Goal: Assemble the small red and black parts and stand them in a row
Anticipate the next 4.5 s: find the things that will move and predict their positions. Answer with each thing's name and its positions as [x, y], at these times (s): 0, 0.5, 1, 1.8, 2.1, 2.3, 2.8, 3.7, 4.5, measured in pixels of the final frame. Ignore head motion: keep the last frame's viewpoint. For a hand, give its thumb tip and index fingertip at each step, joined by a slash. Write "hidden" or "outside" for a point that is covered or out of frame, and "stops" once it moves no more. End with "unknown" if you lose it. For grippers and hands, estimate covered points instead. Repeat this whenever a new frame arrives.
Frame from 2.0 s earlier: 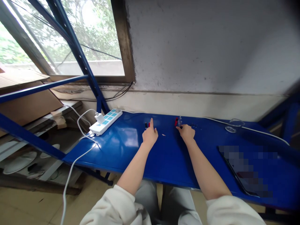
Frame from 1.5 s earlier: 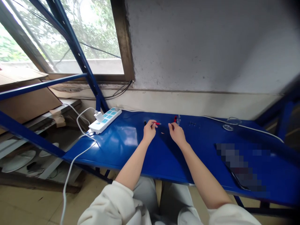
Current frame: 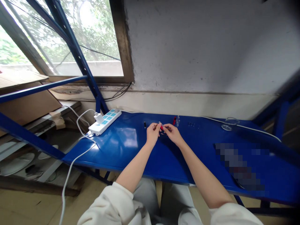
small red pen-like part: [162, 128] [164, 129] [175, 125] stops
small black pen-like part: [145, 125] [145, 125] [145, 125] [145, 125] [145, 125] [145, 125] [149, 125] [157, 125] [155, 125]
left hand: [161, 124]/[160, 127] [162, 125]/[163, 127] [164, 130]/[165, 132] [165, 131]/[166, 133] [165, 131]/[166, 133] [161, 127]/[162, 127] [146, 121]/[140, 116] [161, 125]/[161, 124] [160, 124]/[159, 123]
right hand: [163, 128]/[162, 127] [164, 130]/[164, 131] [173, 127]/[174, 129] [175, 127]/[176, 129] [176, 127]/[177, 130] [175, 127]/[177, 130] [175, 128]/[176, 132] [169, 123]/[167, 130] [168, 125]/[166, 127]

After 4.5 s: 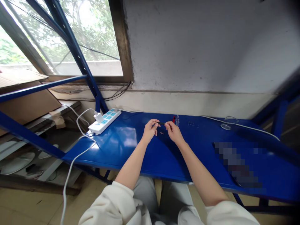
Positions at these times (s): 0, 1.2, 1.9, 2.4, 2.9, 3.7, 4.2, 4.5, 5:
small black pen-like part: [154, 124] [159, 123] [168, 127] [172, 126] [172, 126] [161, 123] [162, 124] [161, 125] [166, 126]
clear plastic cap: hidden [162, 124] [178, 130] [177, 129] [177, 129] [171, 128] [167, 127] stops
left hand: [159, 123]/[158, 122] [161, 123]/[161, 122] [171, 130]/[169, 129] [174, 128]/[172, 128] [172, 129]/[172, 124] [162, 123]/[162, 122] [159, 125]/[159, 123] [159, 125]/[160, 124] [164, 128]/[167, 122]
right hand: [167, 124]/[165, 126] [165, 126]/[163, 124] [178, 131]/[178, 131] [177, 129]/[177, 130] [176, 130]/[178, 130] [175, 128]/[175, 127] [168, 131]/[168, 132] stops

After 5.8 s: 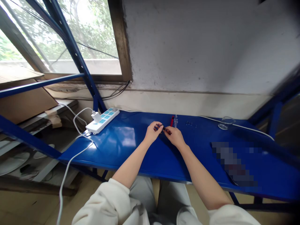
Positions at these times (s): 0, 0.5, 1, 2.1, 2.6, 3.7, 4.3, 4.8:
small red pen-like part: [172, 124] [172, 124] [172, 124] hidden [169, 124] [164, 125] [166, 124] [168, 126]
small black pen-like part: [163, 128] [158, 125] [140, 121] stops
clear plastic cap: [175, 126] [175, 126] [175, 126] [175, 126] [176, 126] hidden hidden [169, 127]
left hand: [162, 127]/[162, 125] [159, 126]/[157, 128] [140, 124]/[140, 125] [170, 130]/[173, 120] [167, 125]/[168, 124] [162, 127]/[162, 126] [164, 128]/[167, 122] [165, 129]/[167, 125]
right hand: [165, 131]/[165, 132] [165, 131]/[163, 129] [167, 129]/[163, 128] [176, 129]/[178, 127] [175, 128]/[177, 127] [169, 129]/[168, 128] [170, 129]/[168, 128] [169, 128]/[167, 125]

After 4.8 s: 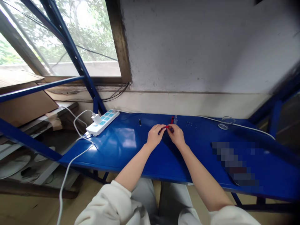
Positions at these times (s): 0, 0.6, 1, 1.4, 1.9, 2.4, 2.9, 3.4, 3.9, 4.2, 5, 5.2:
small red pen-like part: [167, 127] [165, 128] [162, 126] [146, 121] [143, 124] stops
small red pen-like part: [172, 121] [172, 121] [172, 121] [172, 121] [172, 121] [172, 121] [172, 121] [172, 121] [172, 121] [170, 121] [165, 121] [160, 122]
clear plastic cap: [169, 128] [166, 129] [164, 127] [147, 123] [143, 125] stops
left hand: [165, 130]/[167, 126] [163, 128]/[164, 128] [162, 124]/[163, 124] [146, 118]/[146, 118] [143, 121]/[143, 121] [142, 120]/[143, 121] [142, 121]/[142, 120] [146, 116]/[148, 114] [167, 127]/[172, 118] [169, 125]/[173, 121] [163, 123]/[164, 121] [159, 124]/[158, 122]
right hand: [169, 129]/[167, 126] [167, 130]/[166, 125] [165, 130]/[165, 125] [166, 130]/[164, 126] [166, 130]/[164, 127] [166, 130]/[164, 127] [166, 131]/[164, 127] [170, 129]/[169, 128] [173, 131]/[174, 127] [172, 130]/[174, 127] [171, 129]/[173, 125] [171, 128]/[173, 124]

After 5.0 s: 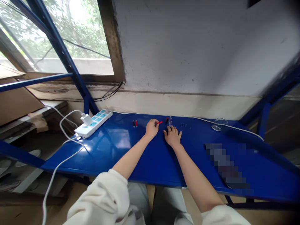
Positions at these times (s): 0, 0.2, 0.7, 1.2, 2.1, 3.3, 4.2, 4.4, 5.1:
small red pen-like part: [159, 123] [153, 124] [152, 127] [153, 127] [159, 126] [138, 124] stops
small black pen-like part: [167, 121] [167, 121] [167, 121] [167, 121] [167, 121] [167, 121] [167, 121] [166, 122] [160, 123]
clear plastic cap: [170, 124] [170, 124] [166, 121] [160, 127] [162, 127] [139, 127] stops
left hand: [158, 124]/[159, 123] [153, 125]/[152, 124] [151, 126]/[150, 126] [151, 126]/[150, 126] [157, 124]/[157, 124] [139, 122]/[139, 121] [162, 128]/[165, 117] [165, 126]/[166, 116] [161, 124]/[161, 123]
right hand: [165, 130]/[168, 126] [165, 130]/[168, 126] [168, 126]/[167, 124] [166, 126]/[165, 126] [164, 129]/[161, 125] [162, 131]/[159, 127] [170, 130]/[169, 127] [172, 131]/[170, 129] [168, 130]/[169, 127]

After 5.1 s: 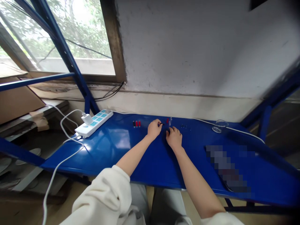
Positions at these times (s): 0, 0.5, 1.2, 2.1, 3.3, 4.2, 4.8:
small black pen-like part: [161, 124] [152, 130] [154, 128] [152, 127] [160, 127] [143, 124] [143, 123]
clear plastic cap: [170, 123] [170, 123] [162, 124] [160, 126] [163, 127] [142, 127] [142, 126]
left hand: [161, 125]/[162, 124] [154, 130]/[153, 129] [153, 129]/[152, 129] [151, 127]/[150, 125] [158, 126]/[160, 125] [141, 120]/[143, 122] [144, 120]/[146, 118]
right hand: [168, 131]/[169, 128] [165, 129]/[168, 125] [162, 129]/[161, 129] [165, 125]/[165, 126] [164, 129]/[163, 122] [163, 131]/[161, 124] [164, 130]/[161, 127]

